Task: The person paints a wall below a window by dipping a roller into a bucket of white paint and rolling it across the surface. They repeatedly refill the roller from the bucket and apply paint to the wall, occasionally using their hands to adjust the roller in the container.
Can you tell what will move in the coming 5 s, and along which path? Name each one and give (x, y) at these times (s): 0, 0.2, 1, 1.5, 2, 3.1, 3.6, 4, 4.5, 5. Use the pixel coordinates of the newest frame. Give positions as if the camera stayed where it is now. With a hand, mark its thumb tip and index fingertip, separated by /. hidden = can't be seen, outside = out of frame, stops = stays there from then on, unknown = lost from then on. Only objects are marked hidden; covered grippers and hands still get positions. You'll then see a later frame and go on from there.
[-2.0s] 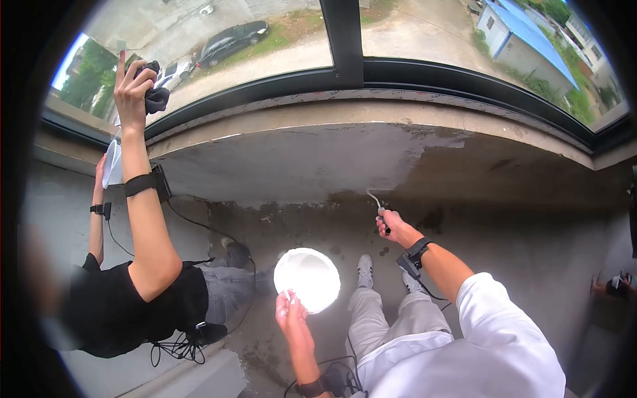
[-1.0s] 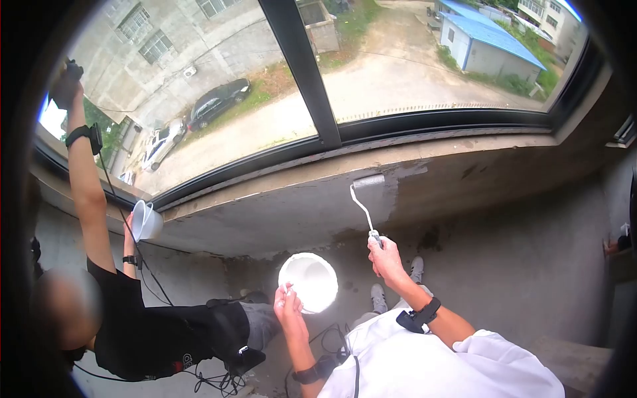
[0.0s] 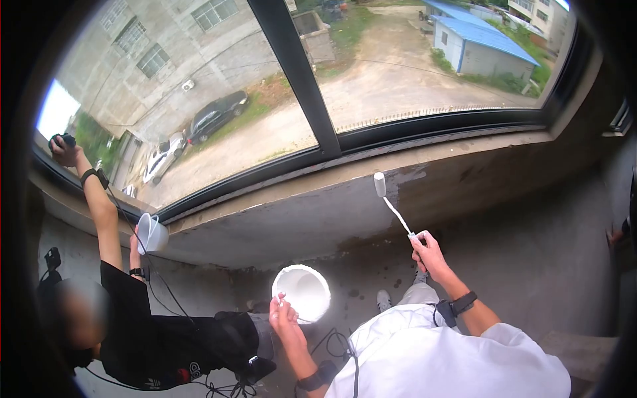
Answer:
small paint roller: (395, 212) (388, 209) (445, 194) (462, 183) (418, 200) (390, 203) (429, 192) (437, 191) (414, 202) (423, 230)
white paint bucket: (301, 294) (303, 295) (319, 287) (350, 286) (345, 297) (354, 319) (344, 304) (347, 303) (357, 287) (369, 259)
left hand: (282, 300)/(283, 295) (284, 301)/(284, 295) (297, 293)/(296, 287) (322, 296)/(321, 292) (317, 313)/(315, 308) (329, 334)/(329, 331) (318, 320)/(318, 317) (315, 319)/(314, 315) (334, 298)/(332, 294) (353, 265)/(352, 262)
right hand: (413, 237)/(413, 244) (403, 232)/(401, 246) (460, 216)/(459, 233) (481, 204)/(483, 217) (436, 215)/(436, 225) (410, 219)/(411, 231) (451, 210)/(452, 223) (457, 213)/(458, 225) (433, 215)/(433, 224) (455, 250)/(453, 250)

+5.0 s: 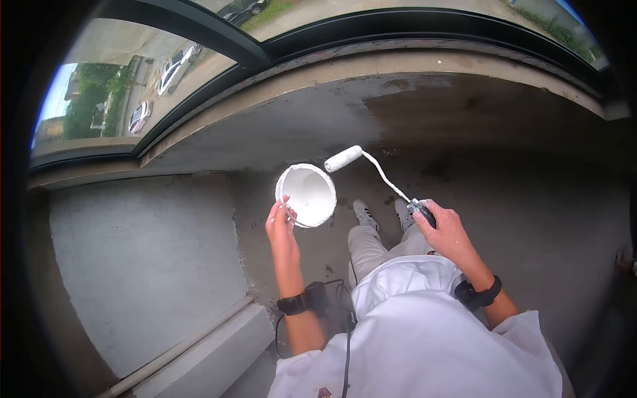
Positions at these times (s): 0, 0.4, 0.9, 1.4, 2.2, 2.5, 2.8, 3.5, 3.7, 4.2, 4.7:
small paint roller: (380, 172) (360, 197) (354, 182) (324, 183) (378, 169) (363, 157) (384, 138) (385, 142) (388, 140) (387, 134) (393, 123)
white paint bucket: (307, 195) (330, 186) (335, 181) (307, 180) (315, 170) (301, 176) (274, 175) (255, 190) (257, 196) (248, 216) (230, 225)
left hand: (282, 203)/(287, 196) (308, 193)/(305, 184) (350, 202)/(355, 201) (311, 194)/(315, 190) (294, 172)/(298, 166) (277, 176)/(282, 169) (256, 176)/(261, 170) (237, 198)/(240, 195) (236, 207)/(239, 204) (225, 226)/(226, 221) (217, 231)/(218, 223)
right hand: (417, 215)/(419, 210) (394, 228)/(387, 204) (371, 203)/(373, 194) (342, 203)/(346, 194) (418, 216)/(419, 198) (401, 200)/(404, 183) (400, 189)/(409, 178) (388, 164)/(397, 164) (389, 158)/(395, 159) (394, 152)/(396, 156) (407, 152)/(408, 155)

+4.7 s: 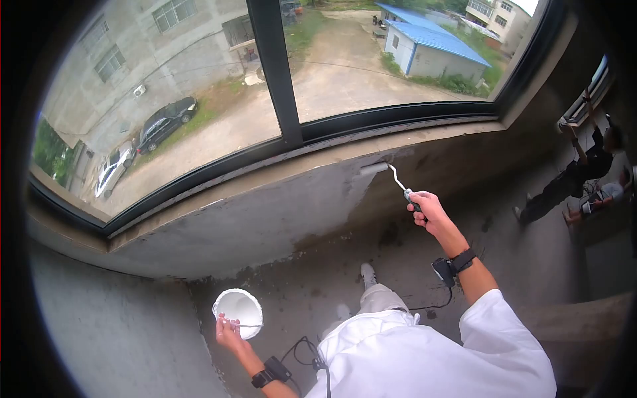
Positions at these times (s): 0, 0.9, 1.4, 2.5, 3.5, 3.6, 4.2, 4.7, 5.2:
small paint roller: (396, 179) (368, 203) (377, 188) (364, 197) (377, 214) (385, 212) (383, 189) (385, 183) (419, 168)
white paint bucket: (238, 313) (252, 301) (230, 307) (241, 323) (238, 337) (236, 334) (229, 319) (233, 310) (228, 307)
left hand: (225, 320)/(222, 313) (230, 315)/(225, 311) (217, 318)/(214, 311) (223, 339)/(220, 334) (219, 346)/(214, 339) (220, 342)/(215, 336) (210, 321)/(205, 315) (215, 302)/(212, 295) (216, 299)/(212, 293)
right hand: (411, 194)/(410, 198) (373, 213)/(374, 220) (390, 204)/(390, 214) (375, 208)/(375, 216) (381, 227)/(383, 234) (389, 233)/(390, 239) (381, 209)/(372, 215) (380, 209)/(373, 215) (408, 189)/(400, 194)

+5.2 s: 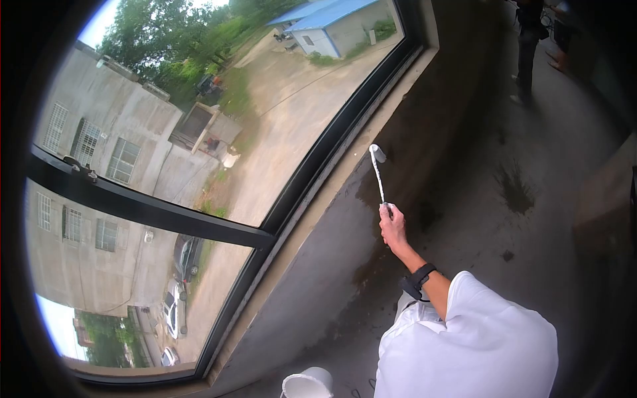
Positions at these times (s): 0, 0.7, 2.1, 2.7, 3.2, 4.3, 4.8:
small paint roller: (379, 179) (355, 225) (362, 214) (357, 233) (371, 344) (428, 324) (423, 336)
white paint bucket: (307, 385) (308, 373) (319, 368) (320, 358) (332, 339) (400, 330) (406, 334)
left hand: (294, 385)/(289, 382) (293, 378)/(288, 375) (296, 389)/(293, 386) (298, 382)/(295, 379) (328, 347)/(332, 343) (431, 328)/(431, 327) (441, 333)/(438, 330)
right hand: (382, 207)/(381, 215) (364, 253)/(368, 256) (365, 241)/(367, 248) (364, 258)/(367, 265) (407, 341)/(408, 334) (440, 329)/(436, 320) (442, 341)/(440, 334)

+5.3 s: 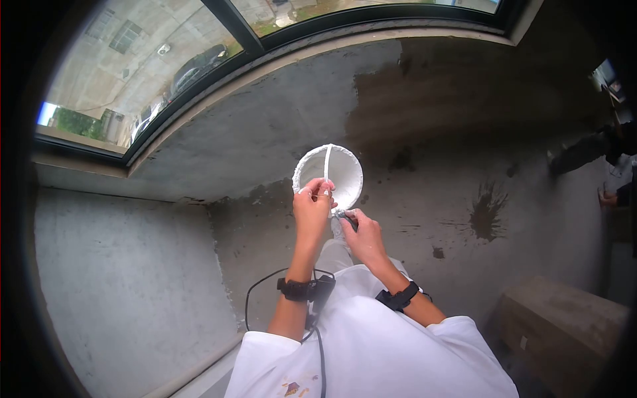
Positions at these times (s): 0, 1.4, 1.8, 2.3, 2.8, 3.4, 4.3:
small paint roller: (334, 209) (333, 111) (356, 90) (370, 111) (369, 86) (349, 99) (353, 116)
white paint bucket: (327, 179) (257, 141) (247, 150) (263, 152) (246, 182) (234, 217) (254, 191)
left hand: (326, 184)/(333, 187) (244, 142)/(249, 142) (231, 153)/(233, 153) (240, 160)/(242, 159) (228, 189)/(230, 188) (220, 225)/(222, 225) (234, 202)/(236, 201)
right hand: (344, 221)/(347, 215) (346, 135)/(356, 130) (364, 106)/(371, 105) (377, 122)/(381, 122) (381, 100)/(387, 100) (360, 107)/(366, 109) (364, 123)/(363, 125)

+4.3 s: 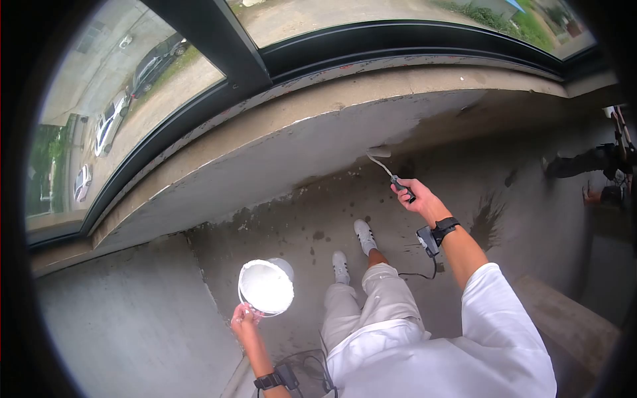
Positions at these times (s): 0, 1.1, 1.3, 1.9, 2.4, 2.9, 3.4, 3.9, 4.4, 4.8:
small paint roller: (383, 167) (389, 159) (387, 159) (426, 172) (372, 232) (300, 198) (299, 194) (286, 208) (264, 220) (295, 200)
white paint bucket: (267, 287) (262, 283) (265, 277) (256, 325) (234, 364) (223, 351) (210, 333) (203, 340) (205, 348) (201, 337)
left hand: (247, 308)/(249, 305) (241, 302)/(243, 301) (246, 300)/(249, 299) (240, 338)/(244, 335) (226, 366)/(228, 363) (213, 366)/(214, 363) (198, 354)/(200, 350) (196, 352)/(196, 348) stops
right hand: (399, 181)/(397, 181) (401, 171)/(405, 173) (397, 171)/(400, 173) (442, 198)/(443, 199) (393, 247)/(392, 250) (318, 211)/(319, 215) (311, 199)/(313, 202) (309, 223)/(311, 226) (281, 235)/(284, 237) (310, 208)/(312, 212)

